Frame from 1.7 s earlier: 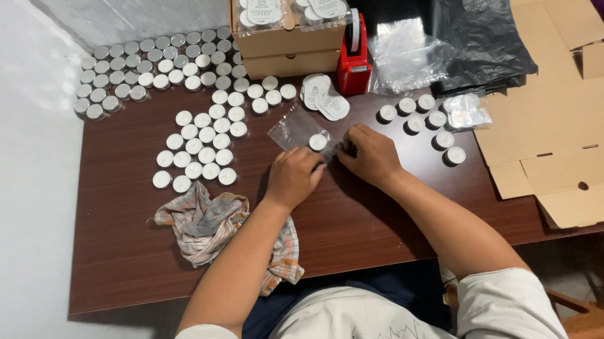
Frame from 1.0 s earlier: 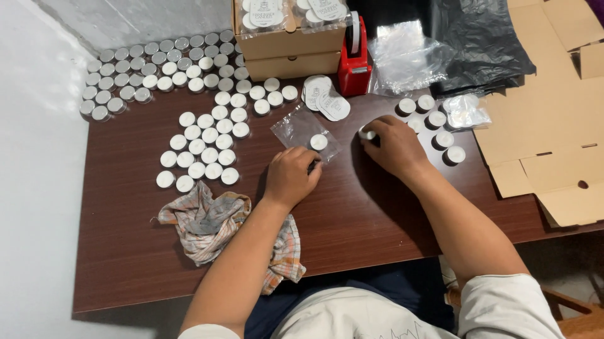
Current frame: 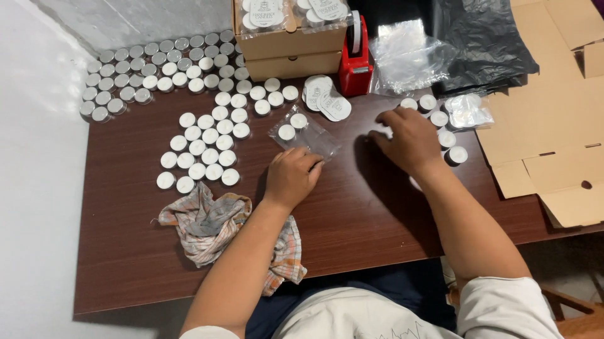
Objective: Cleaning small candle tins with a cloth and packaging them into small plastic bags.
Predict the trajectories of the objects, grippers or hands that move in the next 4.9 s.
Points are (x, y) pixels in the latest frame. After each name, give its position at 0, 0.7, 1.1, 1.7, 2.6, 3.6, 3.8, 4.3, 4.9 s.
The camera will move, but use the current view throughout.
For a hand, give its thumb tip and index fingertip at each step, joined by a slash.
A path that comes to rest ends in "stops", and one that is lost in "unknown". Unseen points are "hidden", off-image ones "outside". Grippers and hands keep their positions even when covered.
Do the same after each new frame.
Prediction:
small clear plastic bag: (304, 135) (303, 134) (303, 136) (303, 136) (304, 137) (320, 142) stops
white tealight candle tin: (298, 121) (298, 121) (298, 121) (298, 121) (298, 121) (324, 120) stops
white tealight candle tin: (286, 133) (286, 133) (286, 133) (286, 133) (286, 133) (306, 132) stops
white tealight candle tin: (390, 133) (341, 155) (310, 137) (310, 137) (310, 137) (325, 135) (326, 137) (328, 137) (335, 135)
white tealight candle tin: (409, 105) (409, 105) (409, 105) (404, 106) (323, 151) (329, 150) (330, 152) (320, 152) (320, 144)
left hand: (320, 164)/(320, 160) (322, 162)/(320, 159) (323, 164)/(321, 161) (321, 165)/(320, 162) (324, 163)/(323, 161) (320, 161)/(312, 140) (326, 164)/(314, 141) (327, 168)/(315, 136) (313, 156)/(306, 125)
right hand: (374, 134)/(379, 119) (342, 167)/(341, 154) (342, 156)/(348, 149) (399, 127)/(401, 113) (335, 159)/(340, 145) (341, 161)/(338, 135) (341, 161)/(338, 136) (337, 156)/(342, 139) (343, 161)/(343, 149)

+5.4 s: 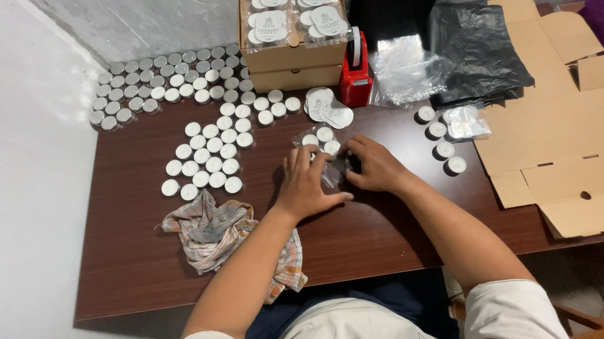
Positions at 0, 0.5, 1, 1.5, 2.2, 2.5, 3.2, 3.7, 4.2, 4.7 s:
small clear plastic bag: (322, 153) (320, 154) (324, 158) (325, 159) (325, 166) (325, 163) (316, 148) (313, 146) (311, 149) (316, 150)
white printed oval label: (337, 114) (338, 119) (341, 122) (352, 125) (333, 155) (338, 151) (340, 185) (330, 164) (323, 157) (323, 152)
left hand: (346, 198)/(330, 161) (322, 181)/(324, 177) (324, 187)/(325, 183) (324, 188)/(325, 182) (325, 163)/(324, 164) (337, 185)/(320, 175) (318, 169)/(318, 169) (321, 173)/(322, 169) (324, 182)/(326, 178) (324, 184)/(324, 181)
right hand: (344, 172)/(345, 156) (350, 132)/(344, 112) (351, 139)/(354, 125) (356, 134)/(356, 116) (342, 148)/(340, 136) (347, 150)/(348, 135) (355, 201)/(344, 183) (345, 177)/(343, 161) (338, 175)/(342, 151) (340, 169)/(335, 148)

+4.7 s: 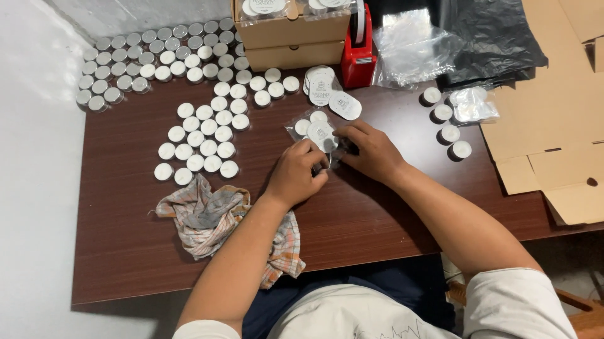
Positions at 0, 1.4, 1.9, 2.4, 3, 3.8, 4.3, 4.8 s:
small clear plastic bag: (315, 135) (322, 138) (326, 137) (327, 150) (332, 153) (331, 157) stops
white tealight candle tin: (318, 118) hidden hidden (343, 167) stops
white tealight candle tin: (303, 127) (309, 127) (319, 150) (329, 173) stops
white tealight candle tin: hidden (314, 143) (317, 149) (319, 155) stops
left hand: (323, 171)/(324, 167) (319, 175)/(320, 155) (318, 145)/(323, 142) (314, 138)/(303, 125) (315, 144)/(308, 131) (307, 145)/(308, 134) (306, 145)/(306, 138) (302, 139)/(306, 135)
right hand: (340, 155)/(336, 133) (354, 153)/(341, 135) (346, 142)/(340, 128) (342, 139)/(343, 127) (343, 137)/(345, 132) (342, 142)/(342, 132) (343, 138)/(342, 119) (347, 138)/(343, 130)

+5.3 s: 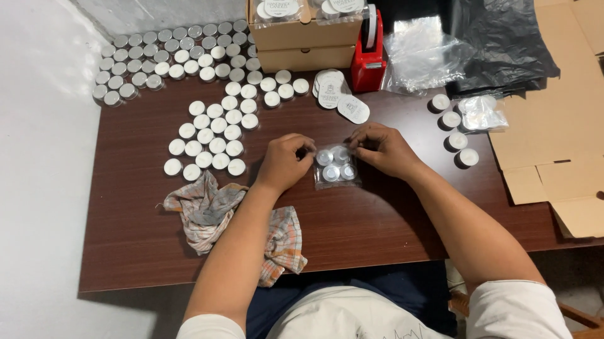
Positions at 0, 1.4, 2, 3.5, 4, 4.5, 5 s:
small clear plastic bag: (336, 165) (342, 161) (344, 162) (340, 159) (341, 158) (342, 161) (324, 162)
left hand: (310, 153)/(315, 148) (338, 181)/(335, 166) (338, 180)/(336, 166) (336, 175)/(330, 165) (337, 174)/(330, 165) (342, 184)/(331, 154) (344, 176)/(328, 140)
right hand: (354, 152)/(350, 146) (365, 122)/(365, 115) (381, 51)/(376, 57) (343, 160)/(350, 166) (341, 157)/(356, 164) (364, 183)/(378, 180) (338, 168)/(334, 156)

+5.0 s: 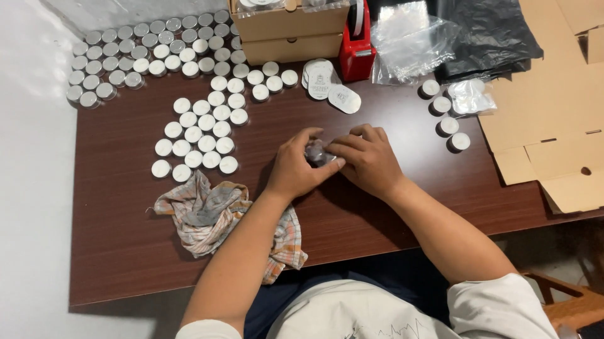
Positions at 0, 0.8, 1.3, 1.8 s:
small clear plastic bag: (320, 153) (341, 139) (330, 143) (331, 136)
left hand: (342, 166)/(323, 132) (332, 150)/(327, 129) (303, 125)/(313, 121) (304, 129)/(310, 117)
right hand: (333, 160)/(329, 147) (347, 133)/(342, 131) (341, 163)/(338, 125) (348, 145)/(341, 123)

